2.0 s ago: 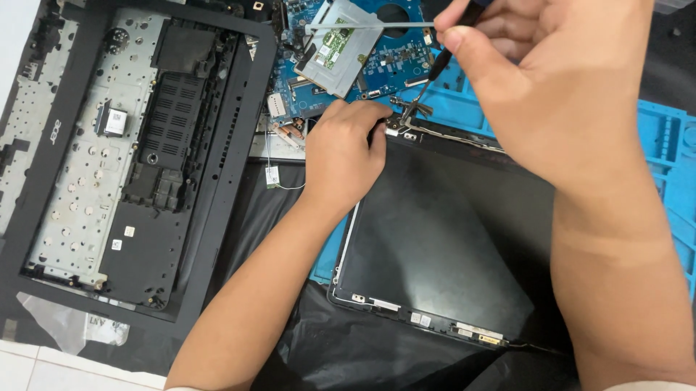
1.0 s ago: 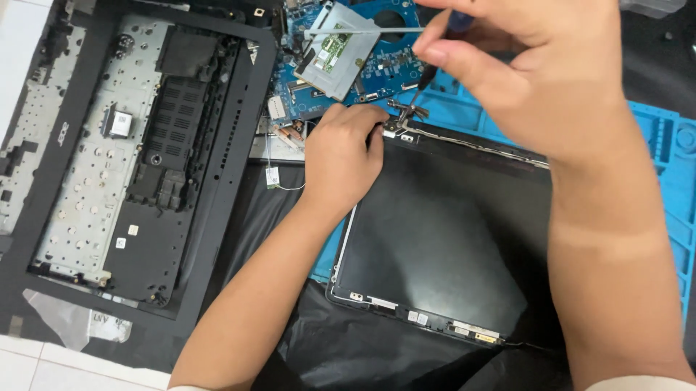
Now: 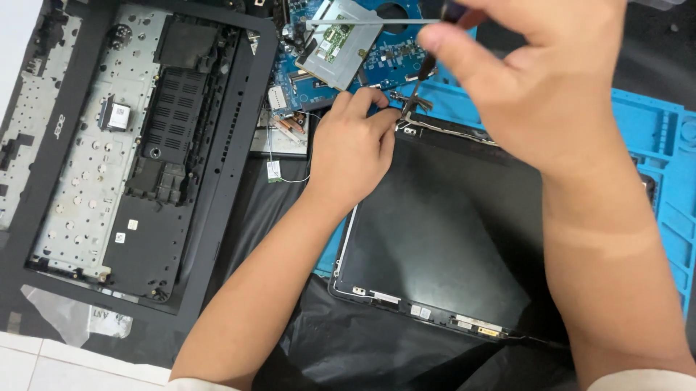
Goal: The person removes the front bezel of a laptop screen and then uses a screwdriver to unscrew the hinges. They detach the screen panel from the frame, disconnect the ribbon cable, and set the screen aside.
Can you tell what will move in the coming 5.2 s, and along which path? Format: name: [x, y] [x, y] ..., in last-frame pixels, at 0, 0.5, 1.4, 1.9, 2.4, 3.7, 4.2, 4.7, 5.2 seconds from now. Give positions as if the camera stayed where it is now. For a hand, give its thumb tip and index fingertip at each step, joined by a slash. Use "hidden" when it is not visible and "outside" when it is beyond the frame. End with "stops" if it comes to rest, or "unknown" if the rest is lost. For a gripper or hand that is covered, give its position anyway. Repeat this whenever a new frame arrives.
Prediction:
dark-handled screwdriver: [431, 60] [439, 45] [433, 55] [433, 36] [441, 49] outside outside [614, 55] [530, 64]
left hand: [388, 128]/[397, 117] [389, 128]/[396, 118] [388, 129]/[396, 119] [388, 128]/[395, 117] [395, 127]/[393, 115] [483, 139]/[462, 140] [518, 99]/[529, 89] [543, 347]/[570, 330] [530, 321]/[511, 309]
right hand: [450, 51]/[466, 22] [478, 38]/[480, 22] [458, 46]/[468, 27] [436, 36]/[452, 16] [481, 31]/[472, 25] outside outside outside [589, 25]/[578, 25]

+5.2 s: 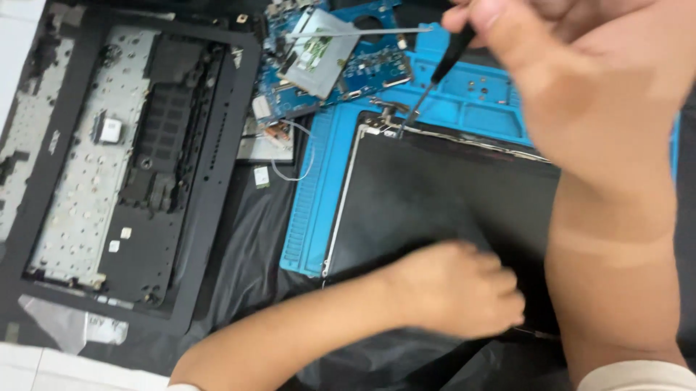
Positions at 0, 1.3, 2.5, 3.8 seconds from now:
dark-handled screwdriver: [448, 60] [373, 60] [382, 69] [375, 55]
left hand: [501, 312]/[483, 302] [469, 234]/[465, 222] [469, 236]/[465, 223] [470, 237]/[477, 218]
right hand: [491, 22]/[482, 22] [390, 47]/[391, 32] [387, 56]/[399, 36] [378, 56]/[376, 22]

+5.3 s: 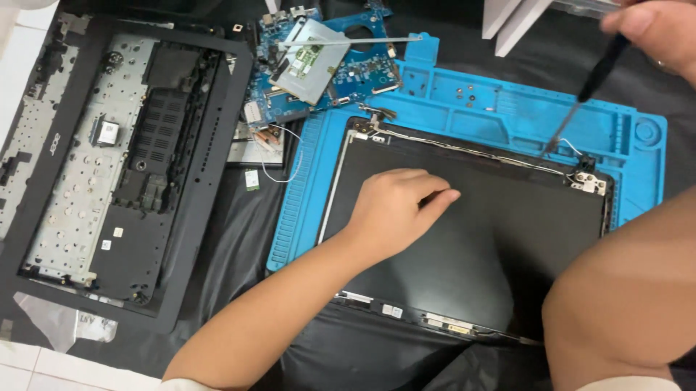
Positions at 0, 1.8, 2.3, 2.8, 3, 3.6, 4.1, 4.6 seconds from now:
dark-handled screwdriver: [596, 78] [460, 177] [309, 265] [287, 272] [288, 276] [251, 298] stops
left hand: [454, 194]/[444, 191] [337, 183]/[327, 168] [344, 182]/[325, 169] stops
right hand: [637, 24]/[610, 29] [481, 170]/[469, 105] [322, 272]/[298, 241] [297, 268]/[281, 240] [291, 279]/[278, 252] [277, 276]/[267, 268] [285, 307]/[255, 296] [286, 288]/[251, 271]

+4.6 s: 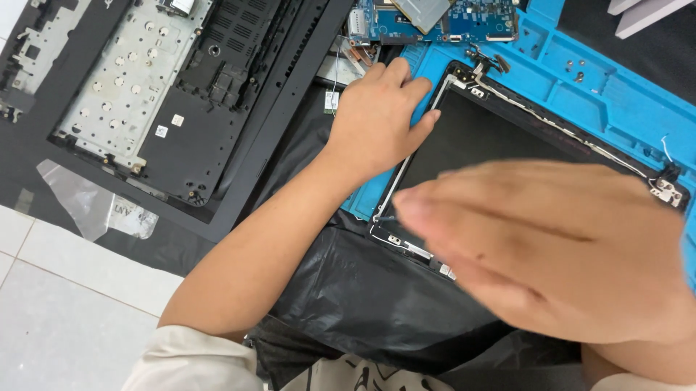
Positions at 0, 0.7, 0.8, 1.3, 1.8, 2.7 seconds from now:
dark-handled screwdriver: [389, 218] [392, 224] [392, 224] [394, 228] [397, 231] [402, 236]
right hand: [433, 216]/[423, 183] [446, 240]/[420, 195] [420, 268]/[397, 219] [401, 266]/[390, 214] [412, 220]/[393, 190] [391, 276]/[366, 255]

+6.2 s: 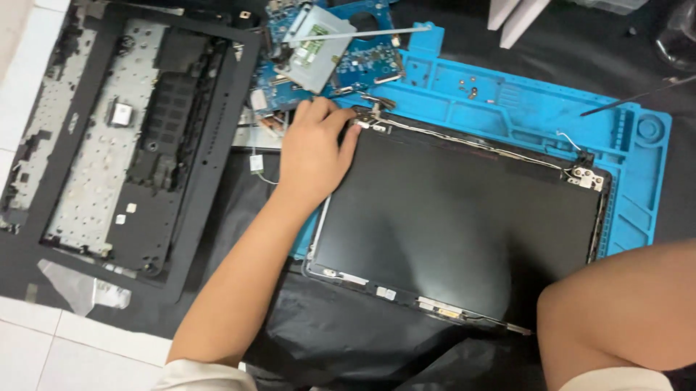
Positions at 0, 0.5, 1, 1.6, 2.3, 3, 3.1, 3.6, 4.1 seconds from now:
dark-handled screwdriver: hidden hidden hidden [576, 207] [587, 203] [619, 270] stops
laptop LCD panel: [457, 223] [457, 223] [457, 223] [457, 223] [457, 223] [457, 223] [457, 223] [457, 223] [445, 240]
metal hinge with long bracket: [328, 200] [328, 200] [328, 200] [382, 113] [323, 105] [274, 98] stops
left hand: [357, 128]/[354, 113] [362, 133]/[356, 109] [359, 139]/[362, 106] [274, 108]/[267, 100] [292, 120]/[258, 89] [382, 181]/[377, 138] [383, 178]/[377, 134] [383, 166]/[374, 132] [356, 133]/[350, 115]

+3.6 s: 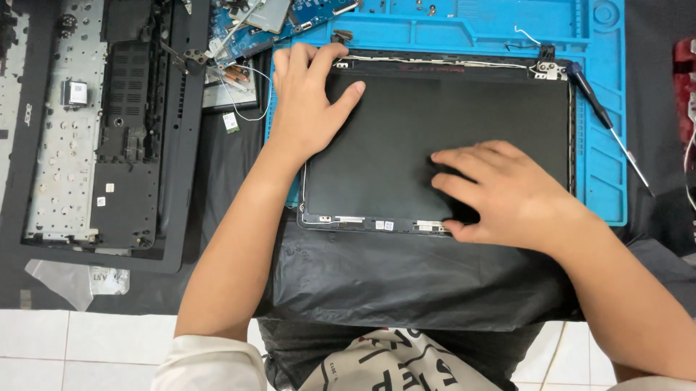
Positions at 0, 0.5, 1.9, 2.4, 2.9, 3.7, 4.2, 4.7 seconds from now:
laptop LCD panel: [437, 147] [436, 148] [465, 112] [487, 21] [456, 63] [448, 68] [337, 164] [80, 152]
left hand: [360, 89]/[344, 53] [326, 56]/[316, 39] [370, 109]/[378, 91] [330, 70]/[327, 58] [321, 63]/[319, 37] [304, 83]/[305, 52] [143, 244]/[166, 201] [15, 250]/[13, 231]
right hand: [450, 225]/[438, 182] [450, 220]/[445, 168] [567, 138]/[619, 114] [614, 66]/outside [597, 79]/[588, 98] [615, 68]/[572, 71] unknown

